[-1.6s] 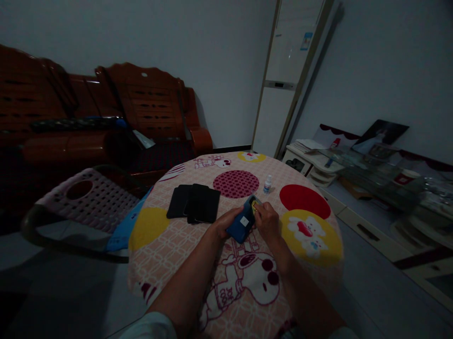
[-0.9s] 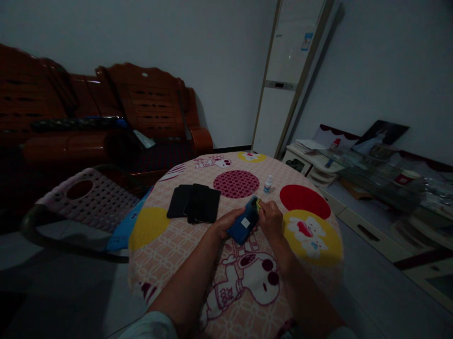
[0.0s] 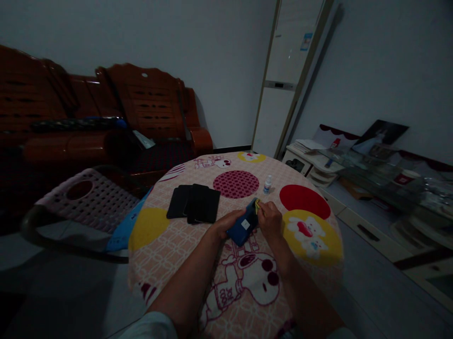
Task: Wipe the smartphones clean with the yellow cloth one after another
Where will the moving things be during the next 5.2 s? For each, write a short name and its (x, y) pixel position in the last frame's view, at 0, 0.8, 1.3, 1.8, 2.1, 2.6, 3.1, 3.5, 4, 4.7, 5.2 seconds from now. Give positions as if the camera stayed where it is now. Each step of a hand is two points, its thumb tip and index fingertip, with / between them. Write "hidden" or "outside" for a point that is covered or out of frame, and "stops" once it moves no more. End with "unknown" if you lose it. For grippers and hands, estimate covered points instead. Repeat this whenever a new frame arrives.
yellow cloth: (258, 204) (255, 204) (261, 207) (259, 208) (254, 208) (252, 209) (251, 211) (262, 205) (260, 206) (253, 211) (243, 215)
left hand: (247, 210)/(255, 219) (249, 212)/(253, 220) (248, 211)/(257, 219) (246, 207)/(256, 218) (242, 204)/(253, 216) (242, 203)/(252, 214) (236, 201)/(249, 209) (239, 202)/(254, 213) (240, 203)/(254, 214) (239, 202)/(251, 214) (239, 202)/(246, 210)
right hand: (261, 208)/(255, 205) (258, 208)/(252, 205) (264, 208)/(259, 206) (262, 209)/(258, 208) (257, 211)/(251, 210) (255, 212)/(249, 209) (256, 212)/(251, 211) (265, 207)/(259, 203) (264, 207)/(258, 204) (256, 212)/(250, 210) (249, 218)/(242, 216)

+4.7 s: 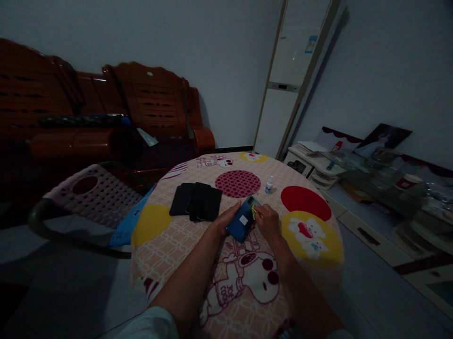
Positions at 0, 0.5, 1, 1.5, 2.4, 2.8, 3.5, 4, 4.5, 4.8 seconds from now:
blue smartphone: (243, 218) (243, 217) (242, 216) (236, 208) (233, 205) (235, 201) (236, 202) (236, 204) (241, 207) (241, 208)
yellow cloth: (254, 211) (245, 214) (244, 214) (243, 218) (239, 220) (232, 219) (235, 219) (246, 216) (255, 210) (259, 209)
left hand: (241, 201)/(252, 213) (241, 201)/(248, 209) (239, 199)/(247, 207) (230, 197)/(243, 202) (223, 195)/(241, 198) (221, 195)/(240, 199) (222, 194)/(243, 197) (229, 194)/(245, 197) (237, 196)/(248, 201) (244, 201)/(250, 202)
right hand: (258, 212)/(252, 210) (250, 217)/(244, 216) (250, 217)/(244, 215) (248, 220)/(240, 219) (244, 223)/(237, 223) (236, 222)/(231, 224) (239, 222)/(234, 223) (250, 218)/(244, 217) (260, 211)/(254, 206) (264, 208)/(258, 202)

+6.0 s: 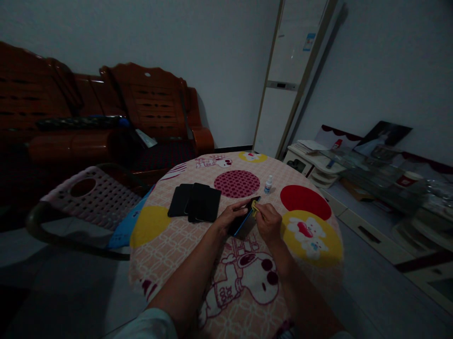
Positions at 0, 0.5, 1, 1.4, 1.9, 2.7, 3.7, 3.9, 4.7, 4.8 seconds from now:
blue smartphone: (244, 216) (245, 219) (247, 222) (246, 221) (244, 218) (239, 212) (232, 202) stops
yellow cloth: (255, 207) (265, 211) (268, 217) (270, 215) (260, 211) (245, 216) (249, 214) (247, 215) (242, 217) (234, 220)
left hand: (249, 211)/(252, 200) (250, 215)/(255, 204) (249, 221)/(258, 209) (249, 220)/(257, 207) (249, 213)/(253, 204) (245, 207)/(245, 202) (229, 198)/(233, 194) (226, 198)/(232, 192) stops
right hand: (261, 211)/(253, 205) (269, 206)/(265, 201) (266, 206)/(264, 203) (267, 207)/(265, 203) (264, 209)/(258, 204) (251, 216)/(242, 212) (255, 214)/(248, 208) (252, 214)/(246, 208) (247, 217)/(240, 211) (241, 221)/(233, 215)

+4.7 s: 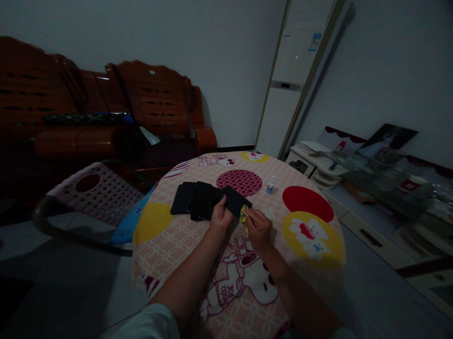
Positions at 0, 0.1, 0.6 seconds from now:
left hand: (226, 197)/(232, 191) (225, 197)/(232, 191) (216, 194)/(224, 192)

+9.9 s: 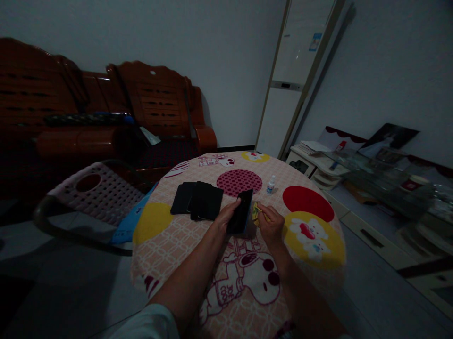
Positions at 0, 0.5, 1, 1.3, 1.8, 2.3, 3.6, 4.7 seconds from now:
blue smartphone: (240, 212) (240, 214) (242, 216) (240, 214) (241, 216) (241, 216) (241, 215) (233, 205)
yellow cloth: (256, 213) (254, 214) (255, 212) (251, 215) (253, 217) (254, 218) (254, 218) (238, 223)
left hand: (241, 200)/(245, 205) (244, 201)/(247, 207) (246, 202)/(249, 209) (244, 202)/(247, 207) (246, 202)/(248, 208) (246, 202)/(249, 209) (245, 202)/(248, 208) (227, 199)/(236, 195)
right hand: (262, 212)/(255, 206) (260, 213)/(254, 206) (261, 211)/(254, 204) (256, 215)/(249, 210) (258, 214)/(251, 209) (258, 213)/(253, 208) (259, 212)/(253, 206) (245, 226)/(236, 221)

